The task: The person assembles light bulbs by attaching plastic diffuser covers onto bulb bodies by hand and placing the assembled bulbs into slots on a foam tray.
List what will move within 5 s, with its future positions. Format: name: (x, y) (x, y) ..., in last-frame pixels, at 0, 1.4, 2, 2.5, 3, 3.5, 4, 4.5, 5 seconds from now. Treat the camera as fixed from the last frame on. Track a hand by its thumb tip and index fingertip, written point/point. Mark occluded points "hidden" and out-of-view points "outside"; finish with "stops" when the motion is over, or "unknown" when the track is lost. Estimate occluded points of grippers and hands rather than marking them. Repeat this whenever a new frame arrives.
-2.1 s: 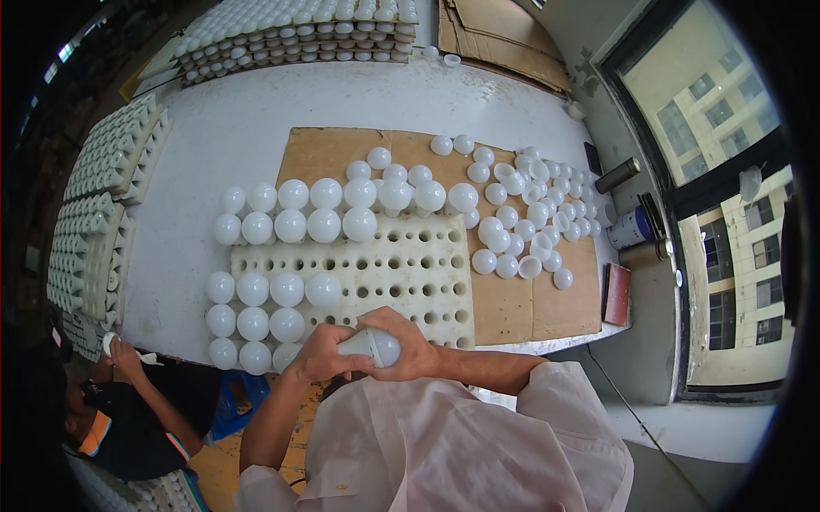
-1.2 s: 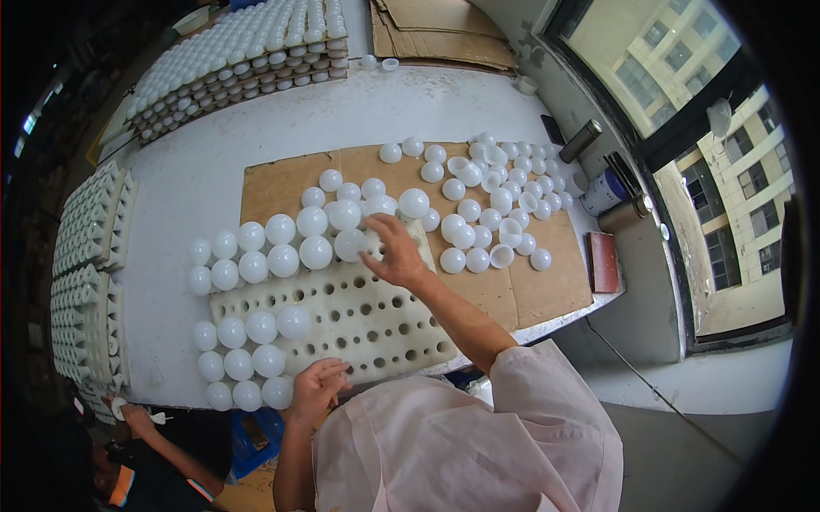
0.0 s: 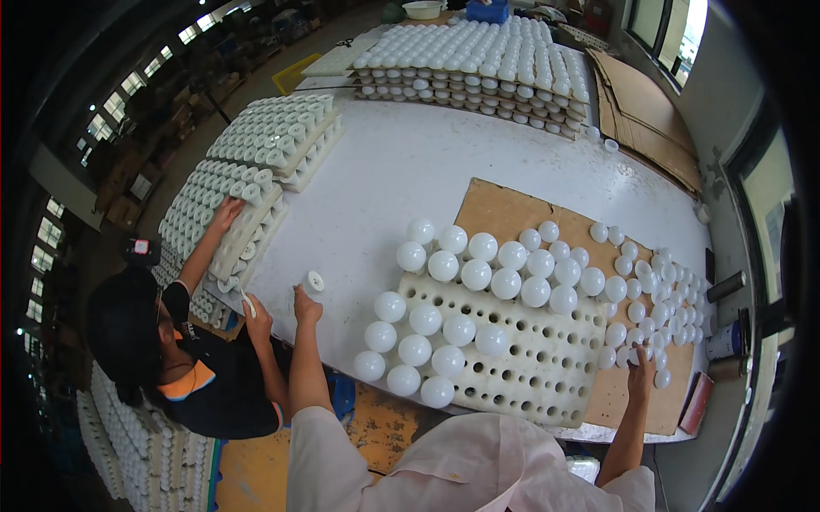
white bulb body: (311, 284) (539, 395) (529, 404) (531, 405) (541, 402) hidden hidden hidden hidden
white dome diffuser cover: (637, 356) (562, 393) (538, 408) (535, 412) (542, 401) (590, 305) (593, 312) stops
white bulb body: hidden hidden hidden hidden hidden hidden (339, 314) (339, 314) (354, 253)
white dome diffuser cover: (630, 361) (630, 361) (630, 361) (630, 361) (630, 361) (630, 361) (628, 371) (625, 382) (622, 394)
left hand: (313, 304)/(298, 282) (514, 418)/(518, 395) (510, 427)/(507, 407) (522, 414)/(513, 405) (529, 399)/(517, 409) (518, 395)/(519, 383) (501, 389)/(501, 374) (352, 306)/(342, 294) (356, 272)/(347, 262)
right hand: (641, 349)/(642, 340) (536, 420)/(543, 376) (515, 428)/(520, 385) (515, 422)/(518, 389) (517, 417)/(532, 386) (577, 322)/(590, 294) (605, 340)/(618, 319) (642, 340)/(644, 335) (628, 395)/(633, 377)

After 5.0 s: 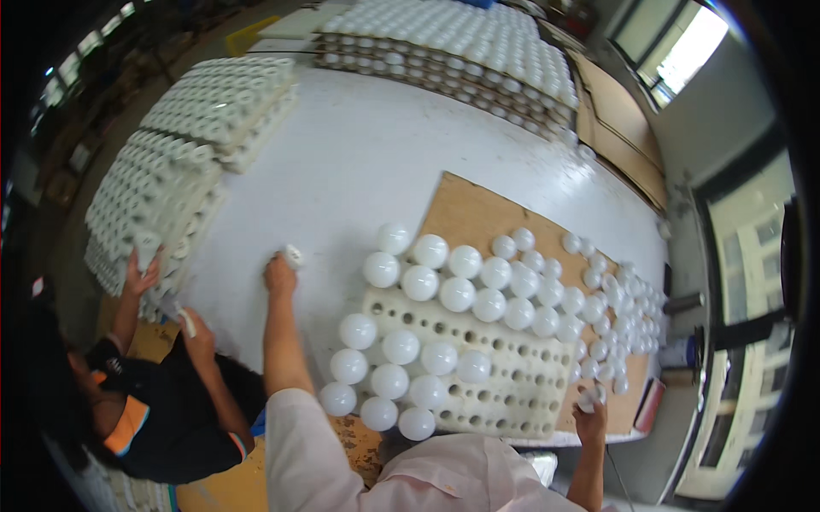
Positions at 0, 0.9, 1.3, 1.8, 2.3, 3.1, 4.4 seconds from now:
white bulb body: (292, 257) (552, 420) (559, 432) (554, 443) (566, 444) hidden hidden
white dome diffuser cover: (588, 401) (543, 398) (532, 414) (512, 430) (528, 434) (572, 362) (584, 330)
left hand: (290, 270)/(280, 259) (505, 436)/(500, 417) (508, 444)/(502, 420) (504, 446)/(489, 427) (522, 445)/(507, 428) (491, 385)/(497, 399) (289, 294)/(266, 273)
right hand: (596, 402)/(596, 382) (533, 426)/(533, 379) (524, 442)/(522, 400) (502, 446)/(508, 414) (515, 443)/(525, 430) (553, 373)/(583, 346) (565, 374)/(581, 360)

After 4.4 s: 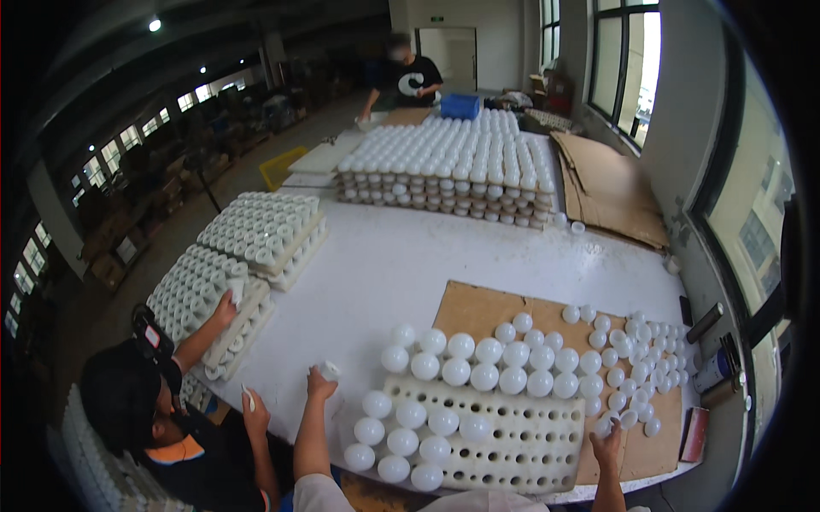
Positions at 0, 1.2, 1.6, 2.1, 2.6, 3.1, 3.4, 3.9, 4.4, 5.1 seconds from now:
white bulb body: (328, 372) (512, 466) (508, 471) (507, 476) (509, 480) hidden hidden hidden hidden hidden
white dome diffuser cover: (603, 428) (549, 457) (535, 468) (527, 479) (529, 481) (509, 425) stops
white bulb body: hidden hidden hidden hidden hidden hidden hidden hidden (366, 395) (337, 383)
white dome diffuser cover: (614, 421) (614, 421) (614, 421) (614, 421) (614, 421) (614, 421) (614, 421) (614, 421) (596, 432) (583, 435)
left hand: (335, 384)/(316, 367) (514, 484)/(514, 469) (516, 488)/(508, 478) (517, 491)/(505, 485) (518, 491)/(510, 487) (486, 479)/(482, 470) (464, 492)/(474, 465) (467, 477)/(479, 463) (351, 393)/(354, 373) (355, 394)/(352, 387)
right hand: (592, 436)/(608, 419) (538, 482)/(540, 439) (525, 491)/(525, 450) (510, 494)/(518, 454) (513, 497)/(519, 471) (500, 446)/(502, 412) (590, 415)/(600, 399) (607, 424)/(621, 406) (595, 454)/(609, 418) (573, 448)/(586, 418)

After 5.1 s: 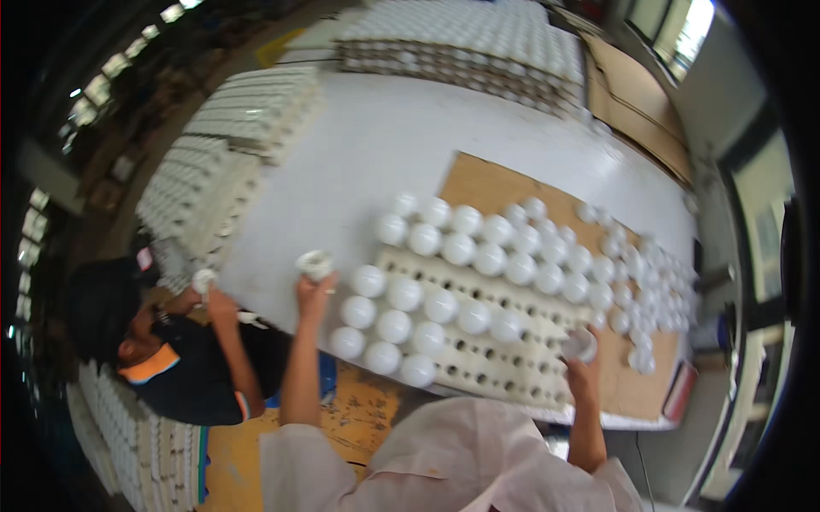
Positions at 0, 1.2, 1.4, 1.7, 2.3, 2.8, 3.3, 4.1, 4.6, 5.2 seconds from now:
white bulb body: (314, 266) (489, 387) (486, 391) (488, 396) (472, 366) hidden hidden hidden hidden hidden
white dome diffuser cover: (579, 346) (522, 391) (514, 397) (515, 403) (497, 370) (453, 345) (460, 348) stops
white bulb body: hidden hidden hidden hidden hidden (314, 266) (346, 268) (383, 343) (446, 337) (479, 369)
white dome diffuser cover: hidden (637, 352) (637, 352) (637, 352) (637, 352) (637, 352) hidden hidden (613, 343) (627, 350)
left hand: (333, 277)/(330, 270) (497, 416)/(491, 397) (494, 417)/(488, 398) (502, 419)/(495, 404) (455, 397)/(446, 369) (326, 301)/(321, 285) (347, 283)/(340, 266) (388, 353)/(385, 325) (449, 356)/(449, 324) (473, 388)/(476, 363)
right hand: (569, 360)/(585, 326) (507, 419)/(509, 367) (499, 417)/(501, 371) (496, 417)/(502, 387) (481, 383)/(488, 344) (452, 366)/(443, 337) (578, 369)/(591, 351) (613, 335)/(631, 318) (620, 337)/(629, 328) (621, 349)/(632, 340)

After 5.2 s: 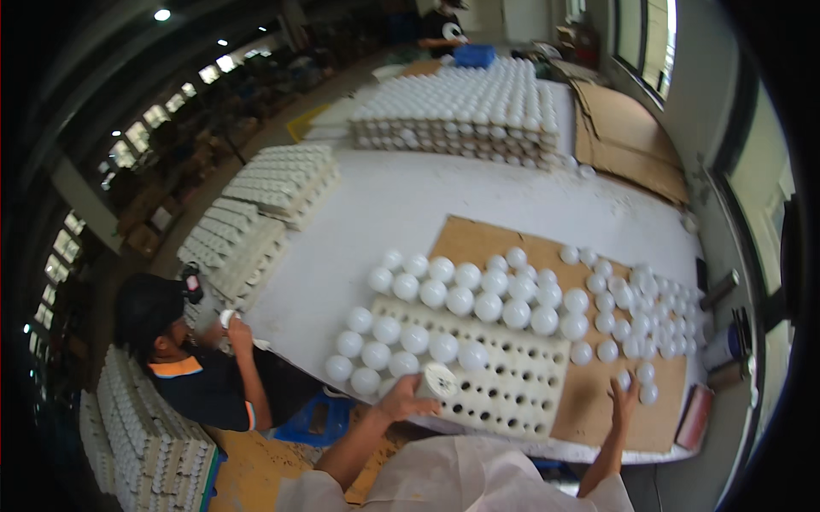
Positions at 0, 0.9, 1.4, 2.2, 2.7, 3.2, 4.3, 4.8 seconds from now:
white bulb body: (436, 383) (450, 398) (442, 399) (460, 418) (471, 383) (524, 396) hidden hidden
white dome diffuser cover: (623, 381) (479, 402) (462, 406) (476, 422) (490, 383) (550, 396) (512, 361) (500, 356)
white bulb body: hidden hidden hidden hidden (326, 302) (336, 281) (329, 296) (432, 384)
left hand: (435, 403)/(442, 385) (452, 423)/(454, 411) (448, 421)/(445, 411) (475, 416)/(469, 417) (476, 382)/(472, 386) (338, 299)/(324, 287) (331, 306)/(334, 294) (422, 405)/(429, 384)
right hand: (614, 381)/(628, 371) (468, 429)/(474, 380) (452, 428)/(455, 382) (460, 433)/(464, 404) (471, 399)/(489, 360) (535, 397)/(555, 383) (502, 378)/(519, 343) (566, 361)/(581, 338)

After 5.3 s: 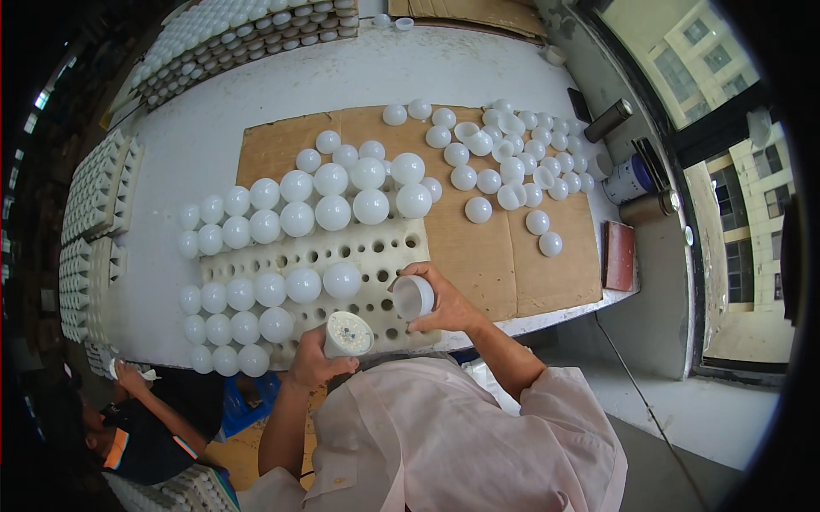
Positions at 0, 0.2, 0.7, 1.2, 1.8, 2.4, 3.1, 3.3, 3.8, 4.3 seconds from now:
white bulb body: (346, 337) (344, 345) (307, 362) (299, 369) (296, 355) hidden hidden hidden hidden hidden
white dome diffuser cover: (413, 297) (393, 321) (351, 346) (341, 360) (344, 331) (284, 349) stops
white bulb body: hidden hidden hidden hidden (162, 297) (162, 297) (162, 297) (162, 297) (162, 297) (166, 327)
white dome diffuser cover: hidden hidden hidden hidden hidden (468, 133) (468, 133) (468, 133) (467, 149) (468, 201)
left hand: (353, 361)/(356, 335) (359, 366)/(360, 338) (340, 376)/(339, 356) (339, 376)/(336, 359) (321, 364)/(330, 358) (296, 350)/(300, 345) (281, 347)/(285, 341) (287, 362)/(295, 357) (180, 344)/(184, 351) (174, 319)/(173, 336)
right hand: (407, 327)/(402, 268) (390, 354)/(379, 299) (356, 378)/(334, 322) (342, 378)/(312, 338) (341, 353)/(330, 319) (342, 319)/(326, 300) (451, 215)/(462, 197) (470, 147)/(485, 125) (471, 165)/(479, 138) (473, 213)/(475, 180)

